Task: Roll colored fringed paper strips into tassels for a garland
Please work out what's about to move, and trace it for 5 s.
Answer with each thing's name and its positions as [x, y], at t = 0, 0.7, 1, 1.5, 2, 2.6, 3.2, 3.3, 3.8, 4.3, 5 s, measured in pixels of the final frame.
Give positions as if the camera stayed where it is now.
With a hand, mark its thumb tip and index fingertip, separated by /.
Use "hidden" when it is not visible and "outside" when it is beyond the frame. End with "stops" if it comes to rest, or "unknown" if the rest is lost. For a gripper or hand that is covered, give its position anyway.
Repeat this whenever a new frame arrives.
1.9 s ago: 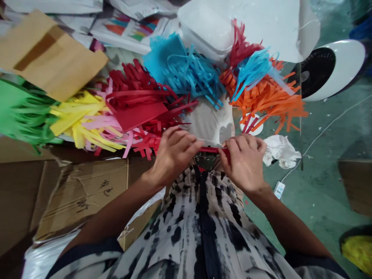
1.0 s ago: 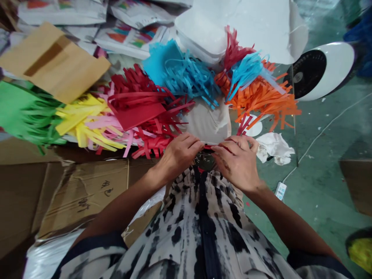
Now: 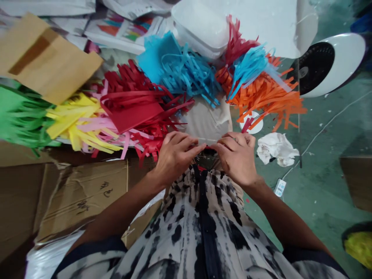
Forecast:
red fringed paper tassel: [208, 146] [210, 165] [208, 189] [228, 179] [217, 174] [175, 136] [160, 132] [155, 138] [166, 163] [185, 179] [192, 170]
left hand: [196, 149]/[206, 145] [208, 166]/[210, 162] [216, 179]/[210, 171] [227, 125]/[212, 123] [237, 137]/[219, 136] [195, 121]/[192, 123] [179, 117]/[179, 120] [174, 119]/[175, 121] [187, 145]/[188, 143] [203, 156]/[201, 155] [209, 156]/[201, 143]
right hand: [217, 147]/[213, 146] [217, 162]/[205, 159] [223, 160]/[209, 163] [223, 140]/[213, 131] [233, 128]/[228, 118] [213, 30]/[210, 36] [211, 24]/[209, 26] [204, 22]/[203, 28] [188, 138]/[197, 139] [199, 150]/[203, 149] [211, 146]/[212, 150]

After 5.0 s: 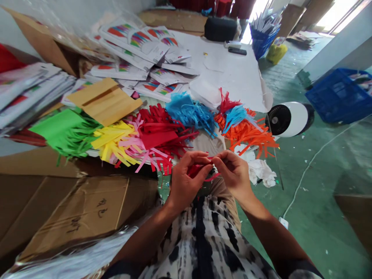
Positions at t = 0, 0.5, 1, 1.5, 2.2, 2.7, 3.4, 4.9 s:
red fringed paper tassel: [203, 167] [204, 169] [208, 177] [212, 173] [228, 105] stops
stack of pink fringed paper: [138, 146] [138, 146] [138, 146] [138, 146] [138, 146] [138, 146] [138, 146] [129, 145]
left hand: [212, 165]/[207, 157] [212, 164]/[206, 159] [213, 170]/[214, 172] [208, 171]/[206, 182] [129, 163]/[131, 167] [127, 154]/[133, 151] [100, 142]/[112, 134] [109, 140]/[110, 133]
right hand: [213, 159]/[213, 164] [214, 162]/[213, 159] [225, 157]/[224, 161] [230, 142]/[226, 150] [222, 121]/[218, 113] [168, 143]/[159, 136] [153, 133]/[144, 130] [135, 137]/[140, 140]

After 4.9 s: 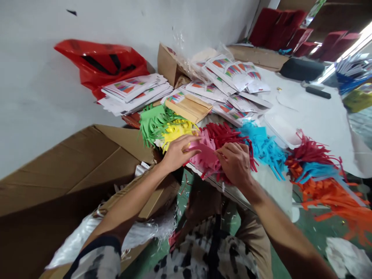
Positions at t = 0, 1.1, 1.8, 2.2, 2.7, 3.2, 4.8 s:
pink fringed paper sheet: hidden hidden [201, 157] [198, 158] [203, 153] [202, 155] [317, 198]
stack of pink fringed paper: [205, 155] [208, 154] [203, 150] [201, 148] [201, 156] [200, 158] [210, 154]
left hand: [200, 148]/[200, 142] [197, 153]/[197, 151] [192, 151]/[192, 145] [191, 151]/[192, 147] [192, 150]/[191, 145] [191, 148]/[192, 148] [204, 155]/[208, 142]
right hand: [216, 152]/[215, 154] [337, 242]/[341, 244] [207, 152]/[208, 157] [208, 157]/[203, 156] [212, 150]/[208, 150] [211, 151]/[208, 152] [370, 216]/[358, 218]

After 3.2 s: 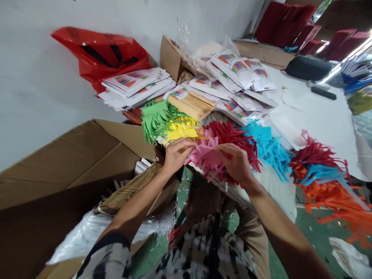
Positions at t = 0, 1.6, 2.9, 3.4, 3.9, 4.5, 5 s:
pink fringed paper sheet: [206, 153] [329, 203] outside [288, 213] [278, 210] [299, 214] [322, 216]
stack of pink fringed paper: [205, 157] [200, 146] hidden [201, 140] [194, 142] stops
left hand: [195, 147]/[196, 146] [210, 154]/[215, 141] unknown
right hand: [216, 150]/[212, 151] outside outside/[355, 251] [303, 202]/[299, 198] [296, 208]/[302, 191] [335, 237]/[317, 217] [353, 245]/[356, 234]

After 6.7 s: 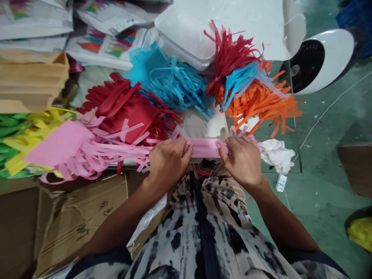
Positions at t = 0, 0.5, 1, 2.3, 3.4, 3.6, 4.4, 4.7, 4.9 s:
pink fringed paper sheet: [205, 148] [207, 149] [207, 148] [203, 159] [200, 154] [200, 155] [193, 158] [205, 156] [206, 155]
left hand: [190, 145]/[183, 151] [215, 177]/[216, 157] [197, 171]/[201, 160] [193, 168]/[195, 166] [186, 152]/[178, 158] [191, 156]/[194, 152] [162, 166]/[174, 168] [199, 167]/[205, 163] [201, 160]/[203, 158]
right hand: [218, 144]/[223, 148] [234, 142]/[234, 139] [223, 166]/[214, 156] [217, 168]/[213, 161] [217, 153]/[223, 153] [215, 158]/[209, 155] [215, 162]/[210, 158] [216, 159]/[211, 158] [213, 159]/[212, 157]

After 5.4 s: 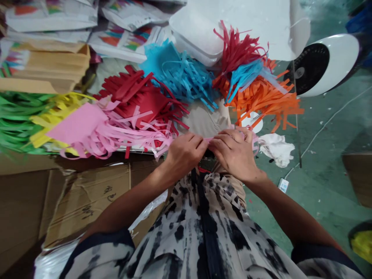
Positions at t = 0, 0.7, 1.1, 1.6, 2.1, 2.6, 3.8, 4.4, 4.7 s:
pink fringed paper sheet: [208, 142] [206, 143] [207, 145] [206, 146] [203, 145] [211, 147] [208, 145] [211, 153] [206, 160]
left hand: [204, 145]/[205, 146] [204, 146]/[205, 143] [196, 149]/[198, 149] [192, 144]/[188, 147] [197, 142]/[198, 139] [186, 149]/[196, 149] [200, 142]/[194, 142] [199, 163]/[210, 158] [201, 165]/[205, 163]
right hand: [212, 145]/[210, 143] [213, 143]/[208, 142] [222, 148]/[214, 149] [222, 147]/[224, 150] [217, 150]/[206, 148] [234, 158]/[223, 151] [218, 145]/[220, 147] [221, 159]/[216, 159] [213, 162]/[210, 162]

